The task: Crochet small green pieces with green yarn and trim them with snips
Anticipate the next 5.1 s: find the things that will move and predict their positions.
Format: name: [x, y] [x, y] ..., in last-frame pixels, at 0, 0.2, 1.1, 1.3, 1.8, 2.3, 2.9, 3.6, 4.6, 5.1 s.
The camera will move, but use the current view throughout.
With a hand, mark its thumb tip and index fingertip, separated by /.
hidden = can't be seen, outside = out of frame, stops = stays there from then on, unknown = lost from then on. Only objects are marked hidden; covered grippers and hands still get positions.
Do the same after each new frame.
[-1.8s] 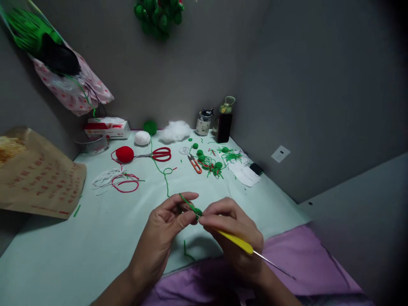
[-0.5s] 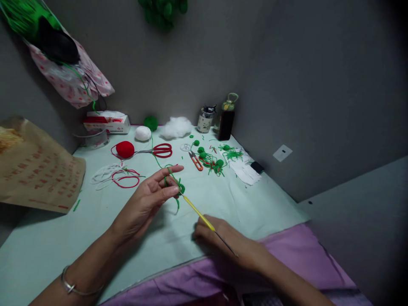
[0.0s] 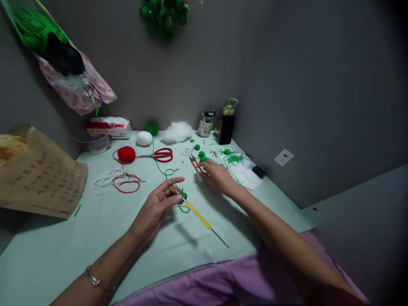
yellow-handled crochet hook: [199, 216] [196, 216] [193, 222] [193, 224] [191, 222] [218, 219] [231, 226] [223, 270] [242, 213] [249, 217]
orange thread snips: [196, 165] [193, 161] [189, 195] [189, 195] [203, 187] [208, 181] stops
small green crocheted ring: [184, 196] [181, 196] [182, 201] [182, 201] [180, 199] [191, 217] [200, 226] [199, 222] [203, 228] [201, 225]
green working yarn strand: [175, 184] [172, 184] [173, 187] [173, 188] [172, 188] [179, 198] [182, 202] [184, 203] [191, 207] [187, 205]
left hand: [185, 193]/[185, 178] [182, 193]/[182, 178] [181, 197]/[183, 181] [181, 198]/[183, 182] [181, 194]/[184, 185] [194, 216]/[191, 195] [200, 224]/[187, 185] [199, 218]/[190, 191] [204, 220]/[204, 202] [202, 221]/[200, 200]
right hand: [201, 173]/[199, 169] [190, 170]/[191, 164] [194, 197]/[190, 197] [194, 197]/[190, 199] [200, 194]/[201, 175] [197, 220]/[190, 215] [206, 222]/[199, 218] [206, 237]/[192, 230] [223, 216]/[214, 221] [225, 219]/[213, 222]

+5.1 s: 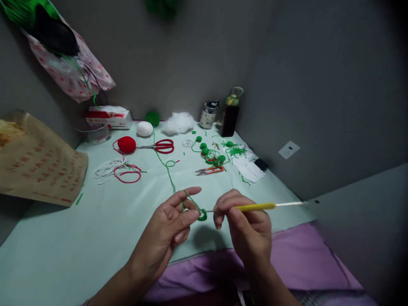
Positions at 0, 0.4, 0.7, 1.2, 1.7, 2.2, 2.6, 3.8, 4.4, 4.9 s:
yellow-handled crochet hook: [252, 207] [260, 210] [248, 203] [252, 207] [252, 203] [225, 269] [235, 250] [248, 229] [249, 209] [261, 222]
right hand: [227, 209]/[215, 211] [230, 208]/[219, 207] [226, 204]/[216, 210] [229, 209]/[216, 212] [231, 203]/[221, 207] [211, 227]/[197, 222] [210, 221]/[198, 214] [215, 217]/[203, 214] [222, 208]/[213, 210] [225, 214]/[212, 212]

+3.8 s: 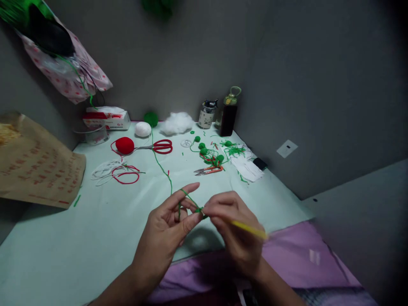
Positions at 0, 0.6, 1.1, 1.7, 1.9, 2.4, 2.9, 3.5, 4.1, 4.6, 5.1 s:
yellow-handled crochet hook: [246, 228] [247, 208] [259, 220] [249, 200] [245, 203] [243, 213] [232, 263] [256, 204] [245, 205] [258, 233] [254, 231]
left hand: [205, 211]/[199, 184] [206, 210]/[207, 191] [202, 208]/[203, 190] [202, 208]/[205, 189] [205, 211]/[203, 185] [209, 215]/[206, 190] [204, 209]/[205, 189] [200, 205]/[202, 190] [202, 210]/[199, 189] [202, 209]/[198, 192] [196, 209]/[199, 192]
right hand: [213, 216]/[202, 214] [220, 207]/[211, 210] [223, 213]/[210, 212] [229, 202]/[219, 206] [222, 203]/[212, 206] [215, 209]/[206, 210] [209, 228]/[195, 220] [232, 202]/[222, 205] [222, 204]/[212, 206] [220, 221]/[209, 219] [214, 220]/[203, 222]

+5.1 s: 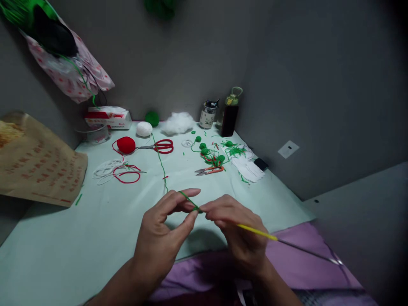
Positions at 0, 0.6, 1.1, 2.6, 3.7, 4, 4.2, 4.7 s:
yellow-handled crochet hook: [255, 231] [241, 241] [242, 209] [245, 200] [209, 193] [192, 210] stops
orange thread snips: [210, 171] [210, 171] [210, 171] [210, 171] [210, 171] [204, 169] [203, 168] [189, 182]
small green crocheted ring: [200, 211] [200, 214] [203, 213] [197, 206] [186, 196] [180, 195] stops
green working yarn strand: [185, 196] [190, 196] [190, 192] [188, 190] [175, 185] [176, 180] stops
left hand: [197, 209]/[200, 192] [201, 205]/[200, 185] [208, 210]/[203, 185] [201, 200]/[198, 182] [190, 190]/[185, 189] [188, 185]/[187, 179] [190, 188]/[188, 173] [188, 190]/[186, 171]
right hand: [215, 220]/[204, 222] [211, 220]/[200, 214] [217, 206]/[209, 209] [224, 198]/[216, 200] [200, 194]/[191, 185] [211, 171]/[206, 174] [210, 171]/[202, 170] [191, 185]/[189, 178]

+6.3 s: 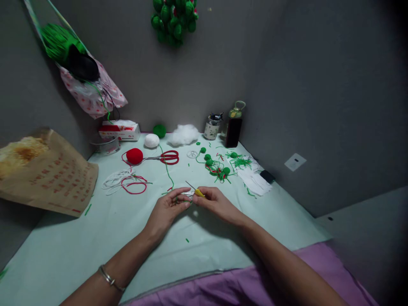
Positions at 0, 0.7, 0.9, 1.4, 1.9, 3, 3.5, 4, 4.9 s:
yellow-handled crochet hook: [201, 195] [201, 192] [198, 196] [202, 194] [202, 231] stops
orange thread snips: [191, 193] [191, 193] [191, 193] [191, 193] [197, 195] [199, 184] [200, 183] [206, 185] [206, 185]
small green crocheted ring: hidden hidden hidden hidden [178, 199] [181, 198] [199, 189] [206, 183] [206, 183]
green working yarn strand: [171, 188] [173, 192] [174, 194] [174, 195] [172, 188] [169, 191] [171, 191] [174, 197] [177, 199]
left hand: [193, 201]/[191, 190] [193, 202]/[193, 208] [194, 206]/[192, 212] [193, 207]/[192, 212] [181, 193]/[181, 190] [184, 194]/[181, 189] [169, 180]/[171, 191] [187, 195]/[180, 220] [187, 199]/[186, 226]
right hand: [191, 197]/[199, 205] [191, 195]/[193, 202] [188, 198]/[194, 206] [194, 195]/[194, 208] [201, 196]/[197, 193] [193, 193]/[194, 186] [201, 188]/[203, 191] [186, 207]/[177, 209] [190, 201]/[192, 209]

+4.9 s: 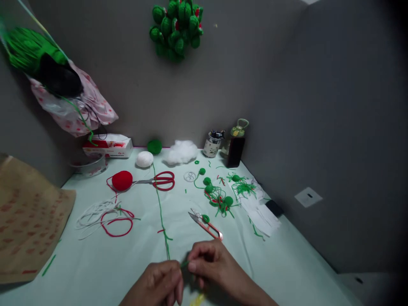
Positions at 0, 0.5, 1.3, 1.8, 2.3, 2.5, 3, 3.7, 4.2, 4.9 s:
yellow-handled crochet hook: [199, 299] [198, 300] [197, 301] [227, 252] [229, 248] [238, 228] [229, 236] [232, 293] [244, 290] [245, 255]
green working yarn strand: [169, 258] [168, 252] [166, 244] [157, 242] [200, 233] [216, 224] [207, 224] [205, 225] [202, 225] [205, 235]

